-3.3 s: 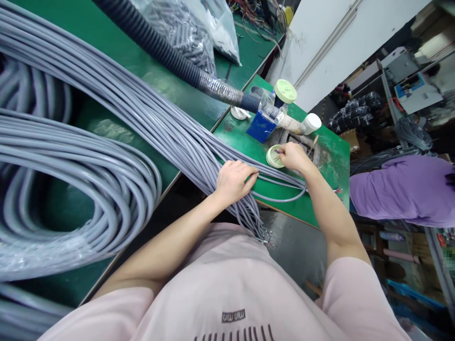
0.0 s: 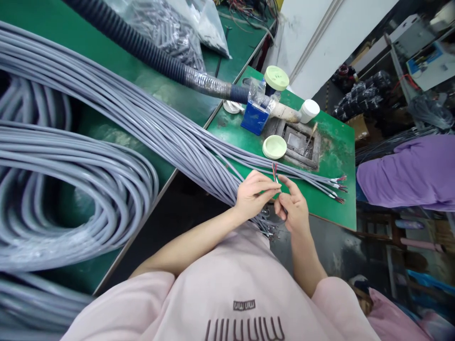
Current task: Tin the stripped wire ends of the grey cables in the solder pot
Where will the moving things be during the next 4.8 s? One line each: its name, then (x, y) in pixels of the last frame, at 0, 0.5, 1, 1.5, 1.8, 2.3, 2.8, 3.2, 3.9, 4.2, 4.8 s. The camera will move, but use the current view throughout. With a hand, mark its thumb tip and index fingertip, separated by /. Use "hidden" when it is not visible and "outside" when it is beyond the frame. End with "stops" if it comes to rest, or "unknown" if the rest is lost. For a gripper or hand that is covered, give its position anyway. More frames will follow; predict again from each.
grey cable with stripped wire ends: (277, 197) (277, 219) (272, 223) (271, 222) (273, 223) (273, 224) (271, 220) (291, 201) (283, 175) (282, 175) (282, 143)
left hand: (278, 191)/(278, 187) (274, 192)/(279, 197) (274, 202)/(278, 206) (273, 201)/(275, 205) (274, 202)/(275, 204) (271, 198)/(272, 202) (262, 184)/(265, 190) (252, 178)/(254, 172) (243, 170)/(244, 163) (243, 170)/(245, 164) (240, 172)/(238, 160)
right hand: (280, 193)/(279, 178) (279, 193)/(276, 186) (273, 180)/(273, 186) (291, 166)/(289, 178) (281, 174)/(279, 184) (273, 183)/(270, 193) (269, 206)/(261, 199) (303, 158)/(298, 150) (290, 133)/(286, 138) (287, 133)/(283, 140) (322, 120)/(315, 127)

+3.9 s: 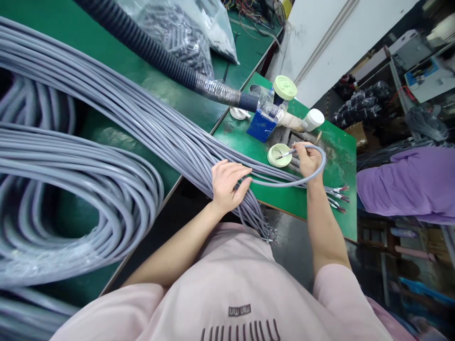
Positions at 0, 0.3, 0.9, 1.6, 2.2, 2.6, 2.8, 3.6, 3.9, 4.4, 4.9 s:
grey cable with stripped wire ends: (288, 185) (287, 184) (287, 152) (284, 151) (302, 239) (281, 227) (281, 229) (272, 249) (287, 249) hidden hidden
grey cable with stripped wire ends: hidden hidden hidden hidden hidden hidden hidden hidden hidden (299, 196) (318, 214)
left hand: (250, 179)/(251, 172) (249, 180)/(251, 173) (247, 181)/(245, 169) (246, 181)/(245, 171) (259, 189)/(263, 184) (278, 206)/(278, 210) (278, 208)/(275, 216) (281, 210)/(271, 224) (283, 201)/(283, 195) (285, 194)/(284, 191) (288, 208)/(289, 204)
right hand: (298, 144)/(292, 148) (294, 143)/(290, 149) (329, 132)/(321, 138) (320, 134)/(315, 141) (303, 205)/(304, 196) (280, 234)/(274, 233) (278, 236)/(273, 236) (275, 245)/(263, 247) (303, 255)/(293, 246) (296, 212)/(293, 201) (365, 217)/(364, 208)

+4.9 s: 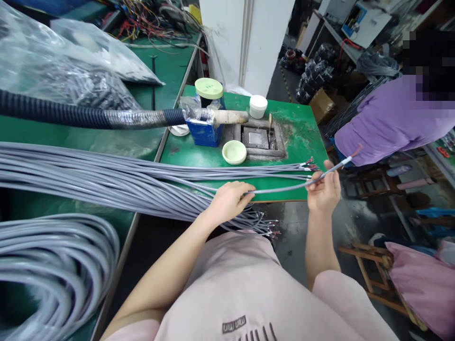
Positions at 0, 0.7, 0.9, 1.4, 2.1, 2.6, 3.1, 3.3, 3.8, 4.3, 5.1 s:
grey cable with stripped wire ends: (284, 189) (262, 244) (261, 243) (257, 242) (257, 244) (256, 244) (255, 244) (256, 245) (255, 231) (258, 229) (259, 229)
left hand: (255, 196)/(257, 192) (257, 207)/(255, 210) (247, 200)/(243, 200) (244, 199)/(243, 197) (238, 196)/(237, 192) (237, 197)/(238, 195) (234, 197)/(236, 197) (240, 205)/(241, 204) (233, 195)/(234, 199) (214, 186)/(210, 173) (222, 195)/(215, 172)
right hand: (325, 173)/(322, 165) (263, 220)/(256, 225) (260, 217)/(254, 222) (251, 215)/(247, 223) (242, 198)/(240, 205) (236, 199)/(243, 210) (235, 198)/(235, 203) (239, 193)/(239, 199) (238, 195)/(240, 198) (246, 183)/(248, 187) (248, 184)/(249, 189)

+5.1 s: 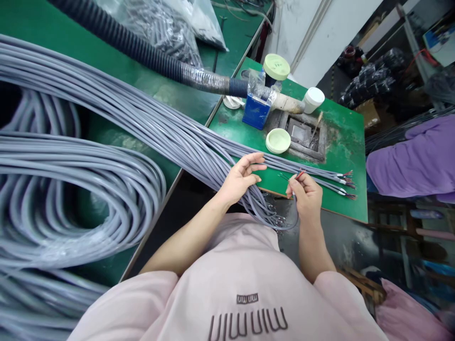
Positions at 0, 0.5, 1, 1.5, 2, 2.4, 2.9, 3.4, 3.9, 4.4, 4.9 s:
grey cable with stripped wire ends: (291, 225) (292, 225) (293, 202) (294, 193) (300, 187) (299, 183) (299, 183) (299, 183) (300, 205) (305, 216) (307, 221)
left hand: (260, 180)/(261, 156) (261, 170)/(261, 156) (254, 168)/(259, 158) (254, 170)/(260, 163) (254, 170)/(260, 164) (254, 170)/(260, 166) (254, 170)/(260, 166) (254, 170)/(259, 166) (259, 170)/(263, 167) (290, 176)/(290, 172) (297, 185)/(294, 178)
right hand: (291, 179)/(290, 184) (290, 179)/(288, 183) (290, 143)/(294, 149) (281, 140)/(285, 144) (298, 132)/(304, 136) (306, 133)/(312, 137) (305, 135)/(309, 138) (305, 135)/(309, 137) (306, 152)/(309, 160) (290, 173)/(290, 178) (302, 195)/(303, 177)

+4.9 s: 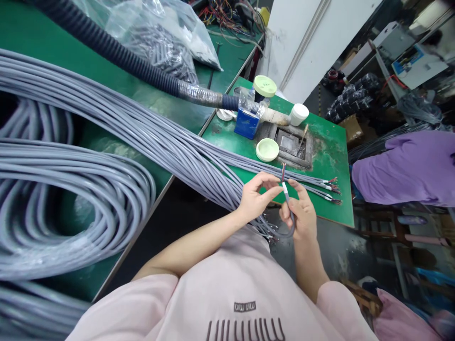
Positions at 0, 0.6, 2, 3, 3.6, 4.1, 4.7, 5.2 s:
grey cable with stripped wire ends: (293, 223) (271, 233) (258, 215) (285, 186) (285, 185) (286, 194) (289, 203) (287, 204)
left hand: (283, 189)/(280, 183) (277, 212)/(283, 219) (253, 185)/(258, 191) (246, 173)/(249, 170) (246, 174)/(248, 171) (251, 163)/(253, 162) (258, 158)/(259, 158) (251, 155)/(251, 157)
right hand: (288, 198)/(289, 182) (284, 195)/(277, 195) (264, 203)/(257, 193) (292, 138)/(287, 139) (289, 137)/(284, 138) (292, 141)/(285, 140) (287, 150)/(280, 147) (290, 149)/(285, 144)

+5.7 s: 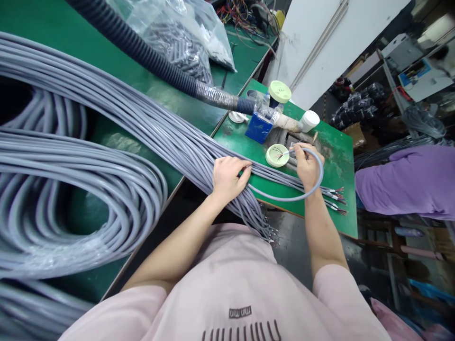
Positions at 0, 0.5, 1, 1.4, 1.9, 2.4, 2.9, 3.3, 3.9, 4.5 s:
grey cable with stripped wire ends: (290, 199) (288, 199) (293, 193) (296, 176) (295, 177) (301, 249) (291, 251) (287, 249) (288, 241) (286, 238)
left hand: (251, 168)/(252, 166) (250, 169)/(252, 169) (250, 170)/(252, 170) (249, 170)/(251, 168) (249, 170)/(252, 168) (282, 197)/(286, 201) (283, 209)/(281, 219) (285, 208)/(275, 218) (285, 210)/(282, 210) (280, 198)/(278, 197)
right hand: (297, 147)/(292, 147) (292, 146)/(288, 148) (320, 142)/(314, 140) (323, 138)/(317, 139) (320, 138)/(315, 140) (291, 219)/(290, 212) (287, 236)/(282, 232) (288, 236)/(278, 233) (279, 222)/(280, 235) (278, 220)/(278, 232)

